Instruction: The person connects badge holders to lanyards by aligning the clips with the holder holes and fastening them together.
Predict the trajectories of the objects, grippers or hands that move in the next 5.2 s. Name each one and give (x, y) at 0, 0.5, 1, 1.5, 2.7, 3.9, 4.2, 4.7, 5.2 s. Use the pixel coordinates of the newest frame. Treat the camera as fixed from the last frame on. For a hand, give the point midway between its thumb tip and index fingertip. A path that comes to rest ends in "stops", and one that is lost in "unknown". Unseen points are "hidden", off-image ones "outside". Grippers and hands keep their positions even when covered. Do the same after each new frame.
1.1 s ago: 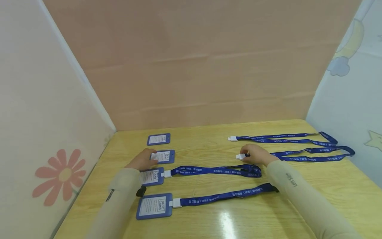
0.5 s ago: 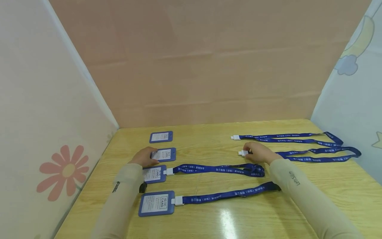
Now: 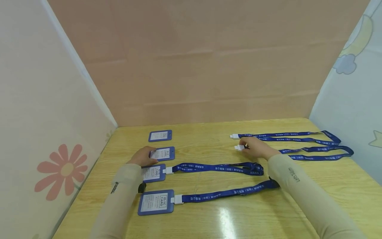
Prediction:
blue lanyard with white clip: (303, 157) (298, 157) (294, 157) (288, 157) (278, 156) (275, 157) (271, 157) (266, 157) (262, 157)
right hand: (244, 151) (240, 148) (236, 148) (230, 146) (219, 145) (216, 147) (212, 148) (207, 149) (203, 151)

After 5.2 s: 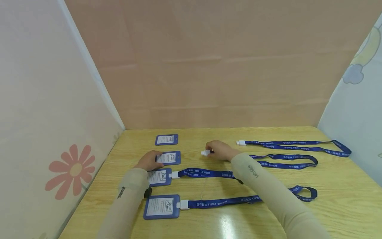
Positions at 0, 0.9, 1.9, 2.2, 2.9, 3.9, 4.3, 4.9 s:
blue lanyard with white clip: (270, 164) (260, 164) (251, 164) (250, 163) (245, 163) (245, 163) (244, 162) hidden
right hand: (210, 156) (200, 159) (192, 160) (191, 160) (187, 159) stops

